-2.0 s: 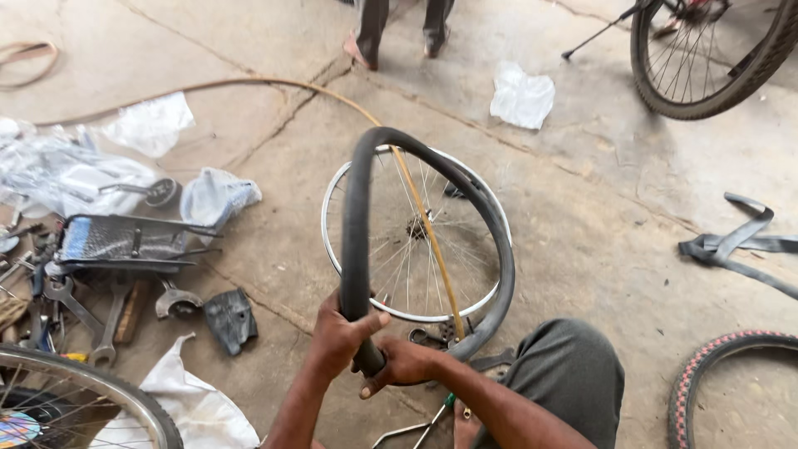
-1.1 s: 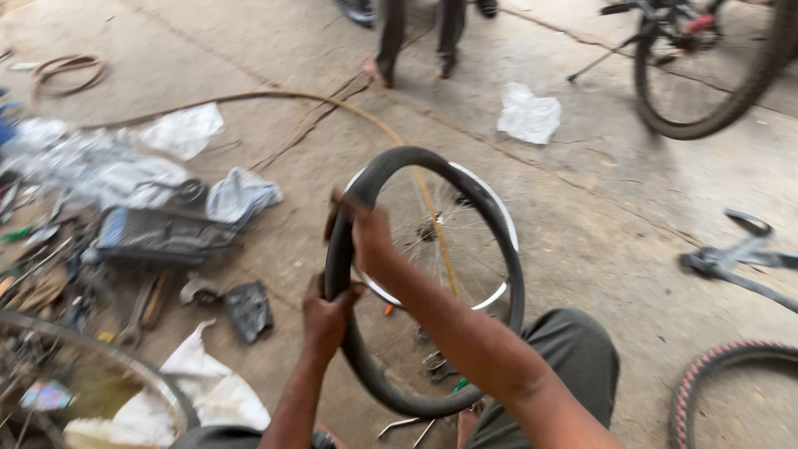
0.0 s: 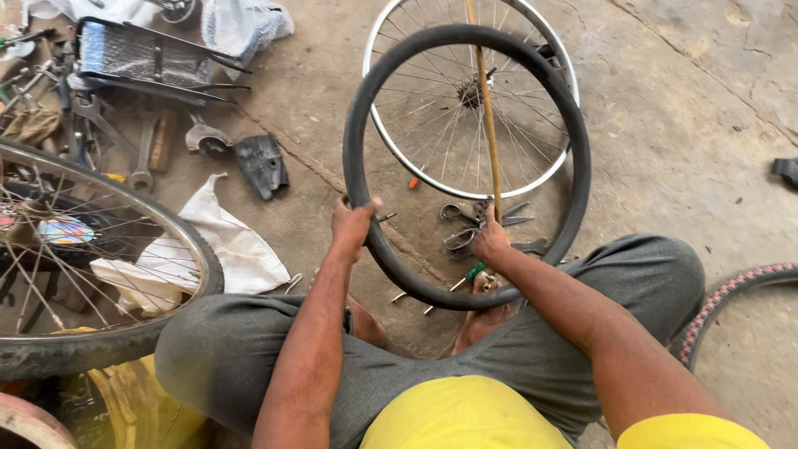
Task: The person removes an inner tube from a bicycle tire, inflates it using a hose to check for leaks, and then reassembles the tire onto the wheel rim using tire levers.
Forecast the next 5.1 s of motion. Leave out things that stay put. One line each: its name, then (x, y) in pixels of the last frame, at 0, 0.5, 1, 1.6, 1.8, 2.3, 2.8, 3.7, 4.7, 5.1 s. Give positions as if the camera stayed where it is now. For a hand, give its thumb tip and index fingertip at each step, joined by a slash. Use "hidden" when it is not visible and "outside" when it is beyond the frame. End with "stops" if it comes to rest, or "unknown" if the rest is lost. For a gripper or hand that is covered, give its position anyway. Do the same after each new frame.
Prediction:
black inner tube: (354, 131) (350, 132) (349, 121) (358, 116) (364, 114) (373, 101) (401, 88) (436, 81) (420, 99) (406, 105)
yellow air hose: (489, 118) (485, 91) (483, 80) (480, 88) (501, 73) (591, 103) (561, 123) (382, 127) (365, 141) (361, 136)
left hand: (377, 203)/(353, 199) (377, 216)/(367, 208) (383, 190)/(367, 175) (389, 187)/(373, 173) (390, 185)/(379, 178) (400, 175)/(389, 168) (428, 167)/(417, 155) (454, 158)/(442, 146) (438, 174)/(425, 162) (428, 182)/(418, 170)
right hand: (483, 246)/(489, 248) (428, 183)/(428, 176) (425, 173)/(429, 158) (400, 196)/(402, 170) (417, 174)/(433, 151) (745, 137)/(790, 122) (759, 164)/(727, 145) (512, 150)/(493, 146) (473, 166)/(454, 182) (461, 170)/(442, 186)

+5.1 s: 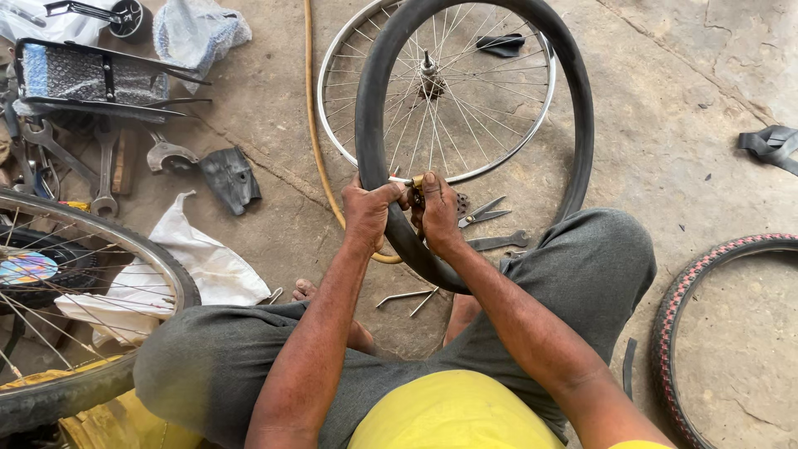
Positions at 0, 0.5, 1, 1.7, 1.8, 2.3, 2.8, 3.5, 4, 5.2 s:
black inner tube: (369, 112) (369, 114) (367, 114) (361, 122) (388, 128) (301, 88) (257, 145) (305, 159) (312, 155) (310, 140)
yellow air hose: (317, 156) (316, 154) (317, 151) (428, 151) stops
left hand: (399, 188)/(388, 177) (398, 190)/(389, 178) (396, 190)/(386, 178) (377, 234)/(366, 207) (381, 256)/(374, 224) (310, 172)/(264, 139) (287, 187)/(287, 187) (338, 233)/(334, 219) (343, 222)/(341, 217) (322, 204)/(299, 206)
right hand: (431, 174)/(414, 191) (428, 175)/(412, 193) (426, 174)/(412, 191) (538, 61)/(494, 70) (537, 15)/(476, 16) (298, 151)/(314, 121) (332, 249)/(331, 230) (354, 247)/(358, 213) (355, 245)/(360, 209) (333, 253)/(342, 235)

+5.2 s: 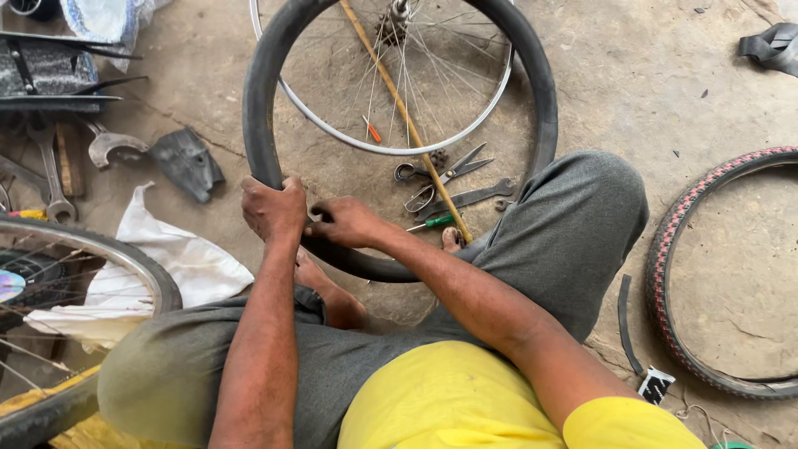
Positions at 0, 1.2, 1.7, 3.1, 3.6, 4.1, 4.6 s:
black inner tube: (258, 112) (273, 114) (272, 116) (300, 100) stops
small orange-handled valve tool: (372, 131) (367, 156) (332, 165) (338, 149) (339, 152) (353, 157) (340, 155)
left hand: (285, 182)/(261, 187) (304, 180)/(278, 181) (304, 171)/(287, 171) (299, 139)/(318, 151) (302, 136)/(318, 152) (299, 138)/(316, 155) (306, 140)/(316, 161)
right hand: (305, 233)/(313, 212) (366, 166)/(368, 152) (354, 167)/(345, 163) (350, 154)/(347, 148) (348, 156)/(345, 150) (349, 167)/(345, 159) (344, 158)/(341, 151)

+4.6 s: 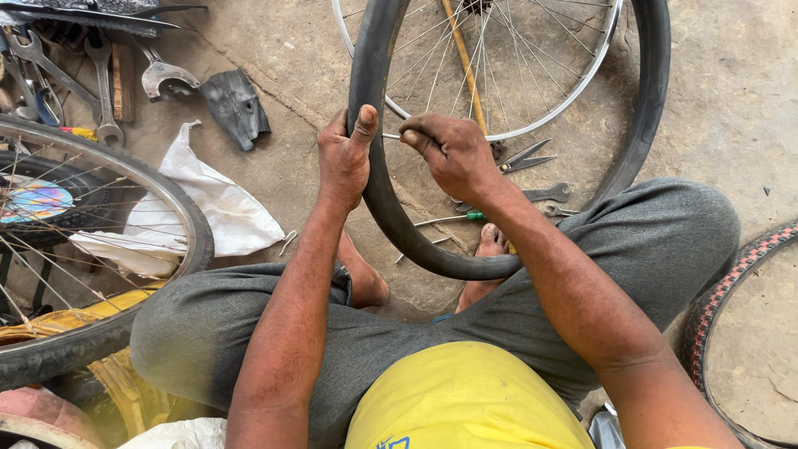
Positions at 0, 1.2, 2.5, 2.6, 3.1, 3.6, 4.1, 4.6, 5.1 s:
black inner tube: (370, 69) (546, 44) outside outside outside outside outside outside (766, 65)
bare silver spoked wheel: (475, 12) (475, 12) (475, 12) (475, 12) (475, 12) (475, 12) (475, 12) (475, 12) outside
small orange-handled valve tool: (401, 137) hidden hidden hidden (421, 140) stops
left hand: (368, 114)/(372, 135) (403, 123)/(402, 107) outside outside (708, 246)/(735, 154) (692, 186)/(684, 141) (661, 199)/(654, 178) (682, 138)/(664, 119) (640, 105)/(615, 93)
right hand: (404, 139)/(402, 131) (425, 178)/(432, 160) outside outside outside outside (676, 304)/(680, 299) (551, 156)/(556, 131) (488, 148)/(482, 130)

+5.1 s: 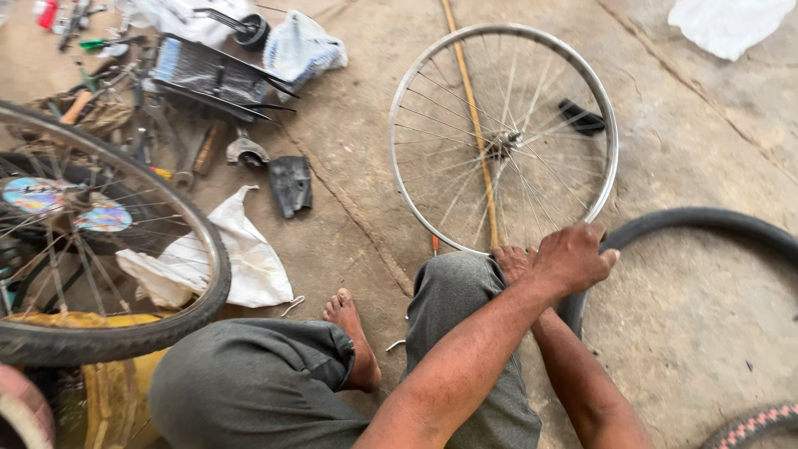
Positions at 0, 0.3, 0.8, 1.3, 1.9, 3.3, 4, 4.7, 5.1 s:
bare silver spoked wheel: (503, 143) (512, 136) (656, 184) (671, 199) stops
spoked wheel with black knobby tire: (62, 218) (62, 218) (62, 218) (62, 218) (62, 218) hidden (373, 168) (413, 137) (399, 138)
left hand: (616, 255)/(598, 241) (619, 245)/(606, 232) (599, 245)/(590, 233) (506, 154)/(501, 146) (334, 212)/(317, 206) unknown
right hand: (491, 263)/(488, 247) (508, 220)/(517, 224) (613, 272)/(620, 274) (518, 158)/(523, 155) (366, 244)/(372, 236) (409, 206)/(407, 200) (422, 200)/(421, 194) (381, 198)/(388, 197) (368, 209)/(362, 220)

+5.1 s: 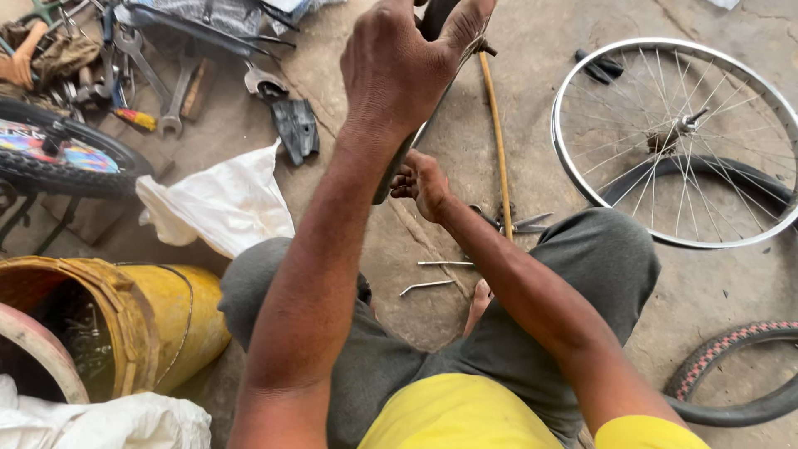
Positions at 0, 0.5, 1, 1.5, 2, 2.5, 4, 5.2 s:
spoked wheel with black knobby tire: (436, 62) (440, 56) (422, 35) outside outside (436, 3) (462, 30) outside
left hand: (483, 16)/(433, 25) (429, 24)/(395, 22) (399, 29)/(372, 49) (394, 30)/(362, 58) (390, 33)/(364, 60) (398, 32)/(376, 56) (502, 70)/(472, 85) (446, 75)/(426, 91)
right hand: (396, 145)/(385, 158) (399, 141)/(394, 142) (371, 147)/(374, 158) (368, 152)/(367, 143) (368, 150)/(362, 149) (370, 152)/(369, 154) (403, 152)/(410, 123) (446, 119)/(444, 132)

